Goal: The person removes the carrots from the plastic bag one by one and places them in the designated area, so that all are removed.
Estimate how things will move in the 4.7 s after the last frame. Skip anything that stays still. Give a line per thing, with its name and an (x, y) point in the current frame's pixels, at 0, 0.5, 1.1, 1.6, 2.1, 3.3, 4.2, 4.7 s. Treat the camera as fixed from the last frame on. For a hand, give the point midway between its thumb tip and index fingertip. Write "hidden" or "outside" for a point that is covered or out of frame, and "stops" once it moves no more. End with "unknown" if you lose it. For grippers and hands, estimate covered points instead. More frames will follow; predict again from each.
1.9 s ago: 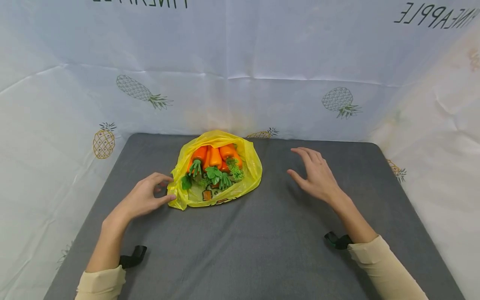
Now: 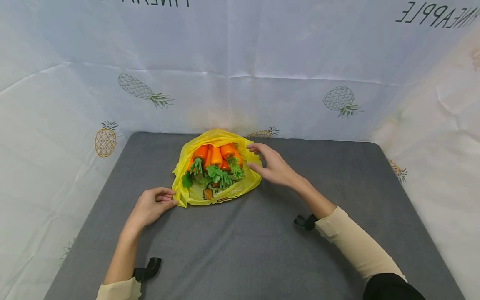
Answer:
orange carrot with green leaves: (228, 151) (228, 151) (228, 151) (227, 151) (228, 150) (229, 151) (235, 151) (242, 153)
right hand: (246, 156) (233, 156) (223, 151) (220, 151) (219, 152) (224, 153) (234, 151) (245, 155)

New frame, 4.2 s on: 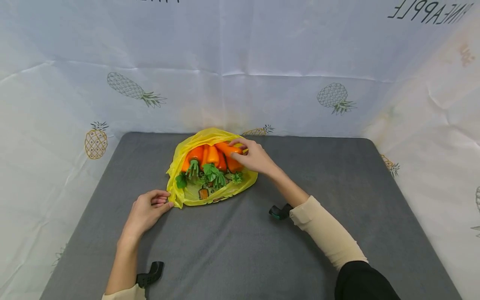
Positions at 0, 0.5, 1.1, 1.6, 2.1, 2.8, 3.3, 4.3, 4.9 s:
orange carrot with green leaves: (230, 150) (238, 152) (259, 140) (271, 140) (275, 144) (275, 147) (274, 149) stops
right hand: (229, 150) (241, 153) (264, 142) (274, 140) (279, 145) (280, 149) (279, 152) (274, 143) (256, 146)

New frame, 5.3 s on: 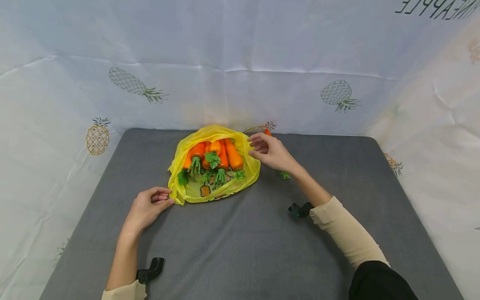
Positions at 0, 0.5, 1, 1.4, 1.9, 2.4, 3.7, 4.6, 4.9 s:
orange carrot with green leaves: (234, 155) (234, 155) (234, 155) (233, 156) (234, 157) (235, 157) (246, 158) (271, 144) (281, 141)
right hand: (248, 147) (240, 153) (233, 157) (231, 159) (229, 163) (232, 163) (246, 165) (274, 152) (285, 148)

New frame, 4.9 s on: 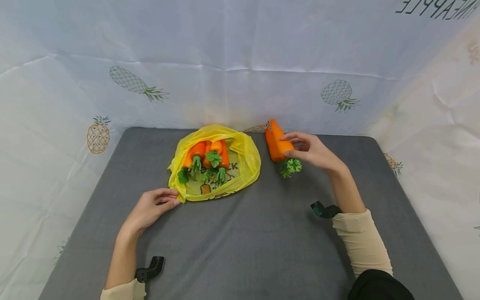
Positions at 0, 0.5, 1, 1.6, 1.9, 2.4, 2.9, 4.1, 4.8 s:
orange carrot with green leaves: (281, 140) (290, 143) (290, 148) stops
right hand: (285, 147) (292, 148) (292, 150) (292, 153) (292, 153) (293, 147) (280, 142) (217, 148) (208, 146)

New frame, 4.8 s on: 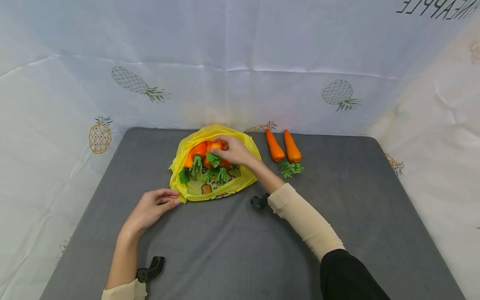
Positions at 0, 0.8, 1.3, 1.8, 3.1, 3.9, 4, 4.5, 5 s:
orange carrot with broad green leaves: (217, 147) (216, 147) (215, 148) (214, 154) (253, 131) (284, 130) (287, 130) (297, 135) (303, 141)
right hand: (209, 146) (206, 149) (207, 151) (207, 160) (253, 138) (285, 134) (287, 134) (297, 140) (304, 146)

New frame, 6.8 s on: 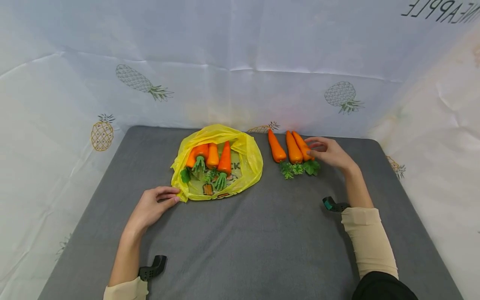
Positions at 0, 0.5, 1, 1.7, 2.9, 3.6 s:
right hand: (308, 147) (300, 146) (285, 145) (259, 146) (224, 160) (218, 166)

